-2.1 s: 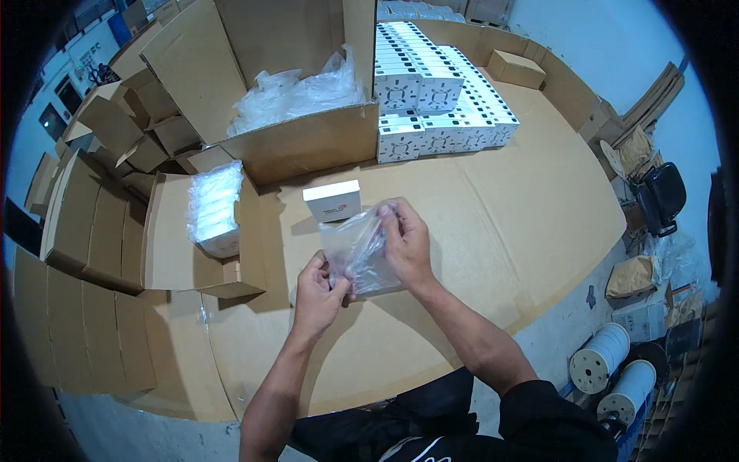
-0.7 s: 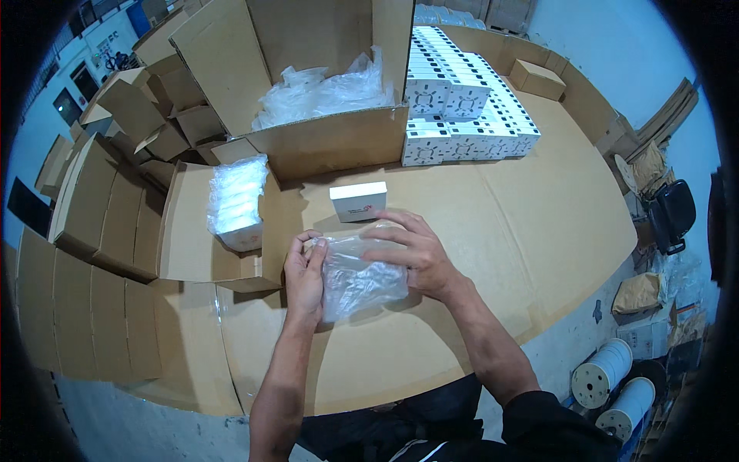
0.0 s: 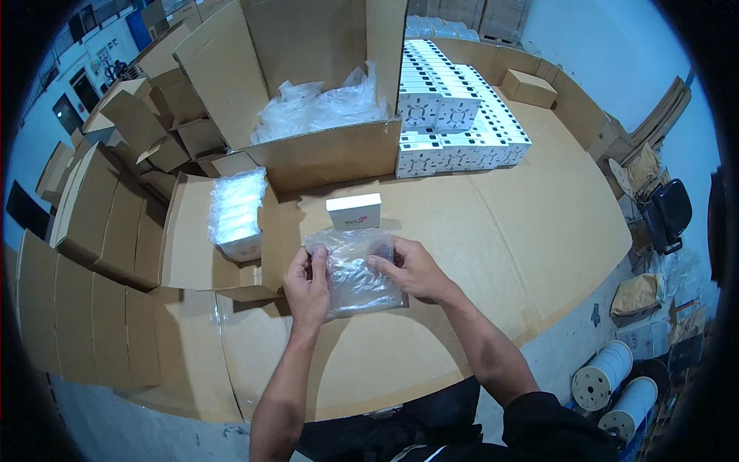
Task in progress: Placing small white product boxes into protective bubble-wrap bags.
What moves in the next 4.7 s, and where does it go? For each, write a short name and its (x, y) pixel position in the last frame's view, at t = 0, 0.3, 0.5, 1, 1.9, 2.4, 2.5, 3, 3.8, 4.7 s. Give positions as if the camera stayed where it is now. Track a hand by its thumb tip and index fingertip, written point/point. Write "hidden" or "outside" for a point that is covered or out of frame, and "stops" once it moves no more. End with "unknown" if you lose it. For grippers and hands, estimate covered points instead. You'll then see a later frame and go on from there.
small white product box: (354, 213) (354, 213) (354, 213) (354, 213) (354, 213) (354, 213) (354, 213) (354, 213) (352, 213) (365, 185)
left hand: (323, 248)/(327, 254) (335, 254)/(335, 256) (328, 254)/(327, 252) (307, 250)/(314, 252) (362, 273)/(352, 259) (353, 268)/(340, 256) (350, 268)/(338, 256) (354, 268)/(342, 255) (366, 281)/(340, 250) (363, 282)/(337, 246)
right hand: (370, 262)/(369, 265) (389, 231)/(379, 228) (398, 219)/(388, 214) (387, 234)/(381, 242) (381, 249)/(379, 227) (377, 256)/(378, 247) (375, 259)/(376, 251) (366, 264)/(363, 252) (383, 220)/(369, 204) (394, 193)/(398, 179)

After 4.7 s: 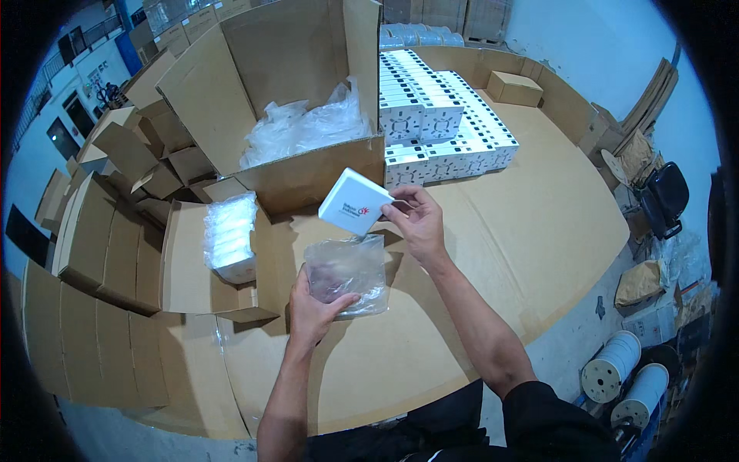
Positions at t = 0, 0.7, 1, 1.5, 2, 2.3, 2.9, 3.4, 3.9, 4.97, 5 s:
small white product box: (354, 202) (349, 216) (347, 230) (344, 250) (349, 259) (336, 241) (349, 258) stops
clear bubble-wrap bag: (346, 276) (343, 277) (343, 279) (345, 279) (357, 284) (351, 262) (348, 259) (342, 246) stops
left hand: (359, 296)/(331, 263) (355, 293)/(325, 263) (356, 293)/(326, 264) (357, 293)/(329, 267) (334, 266)/(335, 260) (323, 243)/(325, 240) (308, 240)/(317, 232) (301, 239)/(309, 228) (335, 255)/(333, 245) (312, 244)/(307, 254) (312, 244)/(307, 254)
right hand: (383, 208)/(387, 193) (382, 217)/(389, 212) (378, 224)/(387, 216) (372, 235)/(379, 225) (366, 242)/(367, 231) (362, 231)/(364, 223) (373, 222)/(372, 220) (375, 219)/(374, 211) (357, 249)/(351, 241) stops

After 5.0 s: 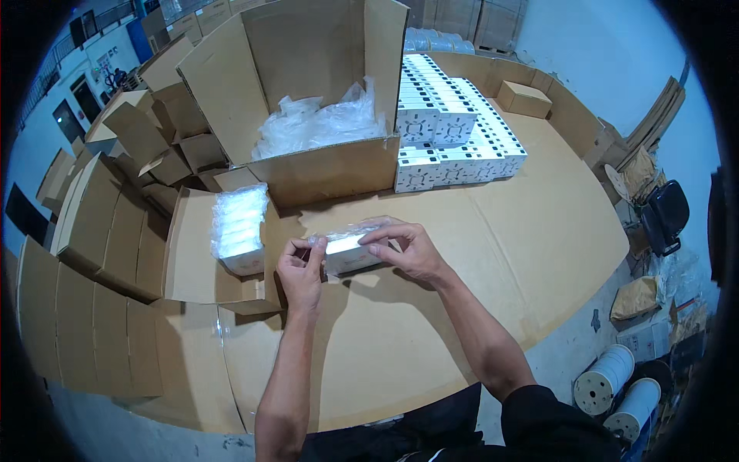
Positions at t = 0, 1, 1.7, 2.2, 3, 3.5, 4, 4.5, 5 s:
small white product box: (352, 252) (358, 251) (355, 252) (313, 225) (232, 256) (237, 263) (241, 269) stops
clear bubble-wrap bag: (352, 248) (358, 250) (353, 253) (309, 225) (228, 256) (233, 262) (240, 268) stops
left hand: (321, 239)/(315, 249) (349, 256)/(347, 238) (356, 254)/(350, 239) (349, 376)/(324, 340) (342, 383)/(327, 357) (342, 383)/(328, 357) (346, 380)/(331, 353) (361, 297)/(359, 270) (356, 270)/(355, 245)
right hand: (372, 250)/(361, 243) (371, 245)/(364, 234) (378, 247)/(365, 234) (352, 225)/(345, 206) (261, 246)/(256, 230) (266, 260)/(253, 254) (277, 272)/(261, 247) (405, 221)/(403, 217) (460, 141)/(464, 109)

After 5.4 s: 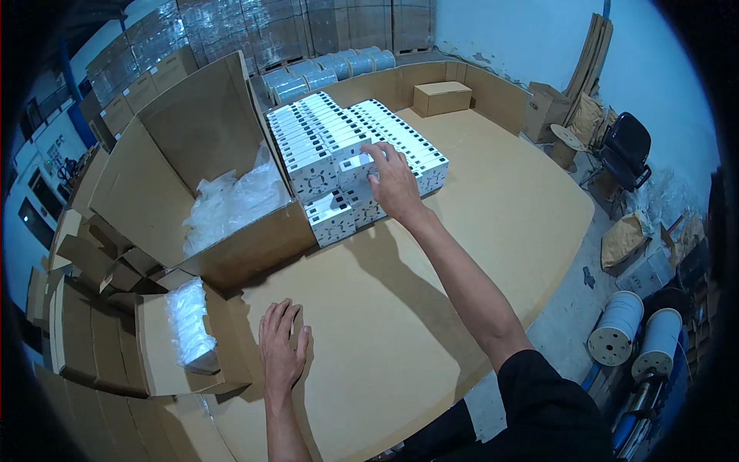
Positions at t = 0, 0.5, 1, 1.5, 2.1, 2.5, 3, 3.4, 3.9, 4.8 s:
small white product box: (359, 171) (356, 192) (286, 304) (275, 307) stops
clear bubble-wrap bag: hidden hidden hidden hidden hidden hidden hidden hidden (229, 184) (202, 170)
right hand: (374, 179)/(366, 153) (372, 196)/(366, 177) (311, 300)/(300, 283) (303, 315)/(292, 302) (308, 303)/(307, 284) (319, 302)/(305, 277) (331, 292)/(322, 276) (329, 296)/(323, 285) stops

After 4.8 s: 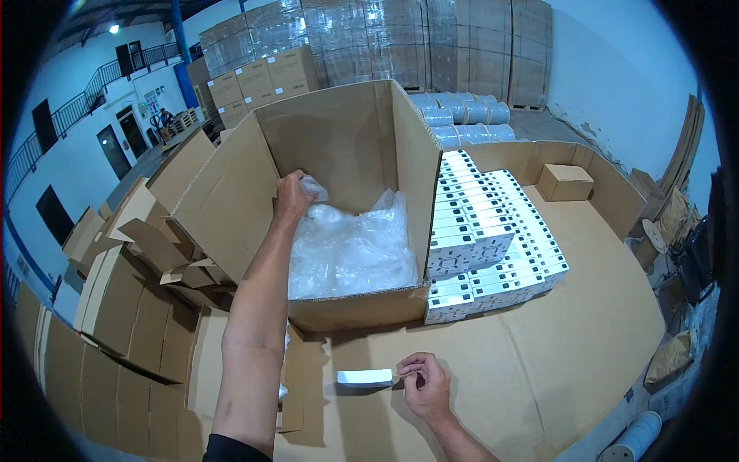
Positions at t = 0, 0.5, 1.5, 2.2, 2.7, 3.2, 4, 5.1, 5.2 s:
clear bubble-wrap bag: (313, 191) (301, 165) (360, 404) (384, 414) (384, 404) (392, 406) (368, 419) (369, 431) (370, 431)
left hand: (312, 193)/(307, 180) (298, 159)/(293, 155) (343, 388)/(333, 377) (367, 411)/(350, 388) (365, 403)/(364, 396) (343, 400)/(346, 400) (349, 402)/(336, 388) (343, 412)/(336, 388) (345, 413)/(338, 387)
right hand: (411, 371)/(409, 362) (410, 369)/(409, 362) (393, 402)/(396, 387) (407, 385)/(402, 384) (424, 382)/(420, 379) (438, 376)/(434, 373) (398, 391)/(398, 385) (392, 400)/(395, 395) (391, 402)/(392, 393)

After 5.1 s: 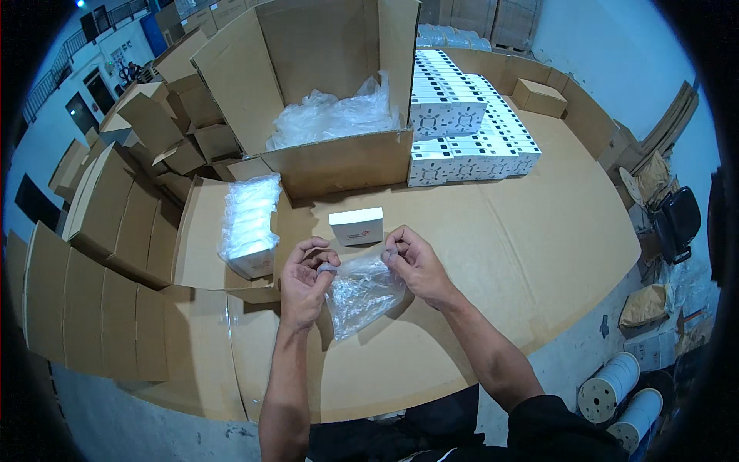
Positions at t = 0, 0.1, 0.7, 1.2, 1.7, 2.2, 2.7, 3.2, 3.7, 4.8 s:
clear bubble-wrap bag: (363, 293) (363, 293) (365, 296) (364, 298) (355, 281) (355, 274) (369, 267) (355, 267) (379, 274) (376, 282)
left hand: (335, 273)/(327, 243) (337, 273)/(328, 242) (356, 277)/(344, 250) (351, 271)/(336, 243) (329, 253)/(319, 245) (320, 249)/(306, 244) (314, 252)/(309, 246) (321, 251)/(331, 261) (342, 257)/(351, 268) (355, 266)/(352, 269)
right hand: (383, 257)/(386, 251) (382, 256)/(383, 248) (375, 272)/(370, 269) (374, 268)/(365, 264) (379, 247)/(367, 246) (377, 251)/(370, 259) (395, 237)/(389, 251) (368, 266)/(380, 265) (413, 227)/(402, 234) (384, 262)/(386, 255)

